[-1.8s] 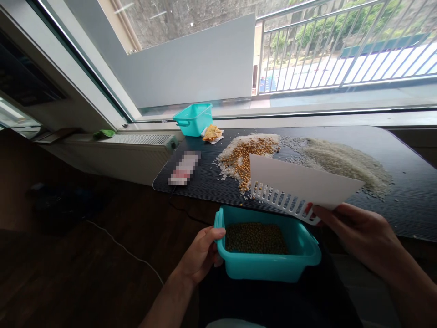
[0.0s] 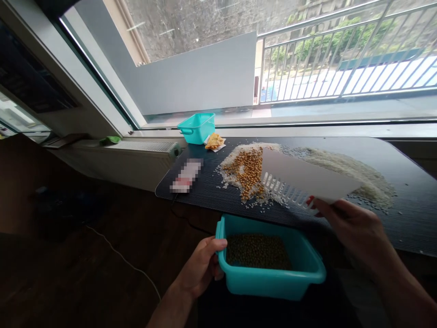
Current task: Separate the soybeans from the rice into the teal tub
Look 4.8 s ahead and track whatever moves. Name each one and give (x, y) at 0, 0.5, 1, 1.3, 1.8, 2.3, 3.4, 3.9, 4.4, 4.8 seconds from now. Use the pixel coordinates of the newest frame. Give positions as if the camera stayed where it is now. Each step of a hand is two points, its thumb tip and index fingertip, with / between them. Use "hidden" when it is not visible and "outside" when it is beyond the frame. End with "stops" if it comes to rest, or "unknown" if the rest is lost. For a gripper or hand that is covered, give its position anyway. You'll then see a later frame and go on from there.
white slotted plastic scraper: (305, 181) (290, 188) (297, 191) (297, 194) (308, 200) (305, 205) (315, 201) (312, 203) (315, 202) (317, 202)
right hand: (312, 200)/(310, 203) (303, 210)/(299, 208) (309, 215)/(304, 210) (311, 218)/(305, 212) (323, 226)/(316, 220) (321, 232)/(318, 224) (326, 229)/(324, 219) (325, 226)/(323, 224) unknown

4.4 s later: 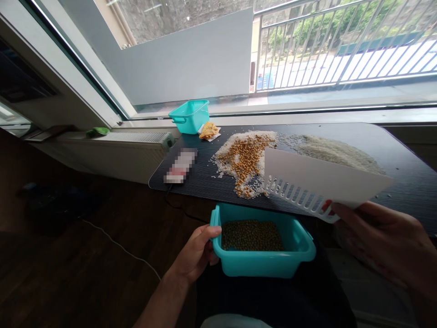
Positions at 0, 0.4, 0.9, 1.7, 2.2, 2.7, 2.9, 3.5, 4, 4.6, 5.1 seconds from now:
white slotted plastic scraper: (314, 187) (316, 187) (306, 190) (311, 183) (317, 177) (309, 179) (305, 179) (307, 176) (292, 180) (296, 182) (290, 186)

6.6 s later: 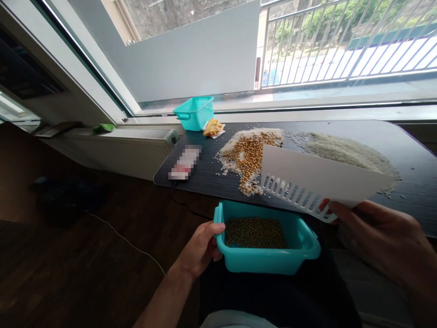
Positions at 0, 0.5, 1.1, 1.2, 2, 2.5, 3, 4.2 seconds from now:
white slotted plastic scraper: (318, 182) (312, 185) (296, 192) (300, 190) (312, 174) (308, 171) (302, 171) (300, 179)
right hand: (329, 206)/(323, 201) (323, 211)/(319, 204) (314, 213)/(308, 208) (315, 212)/(309, 208) (324, 193)/(319, 196) (323, 189)/(322, 195) (320, 189)/(319, 196) (323, 196)/(318, 197)

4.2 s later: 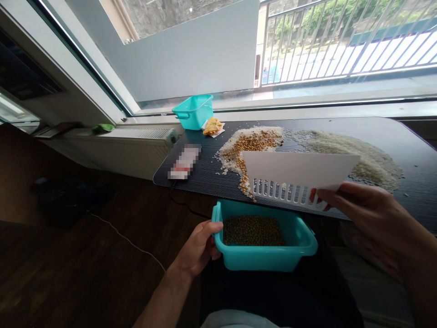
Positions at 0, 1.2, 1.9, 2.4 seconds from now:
white slotted plastic scraper: (296, 177) (296, 178) (305, 173) (292, 164)
right hand: (318, 194)/(314, 195) (314, 195)/(308, 192) (318, 193)/(315, 192) (306, 182)/(305, 189)

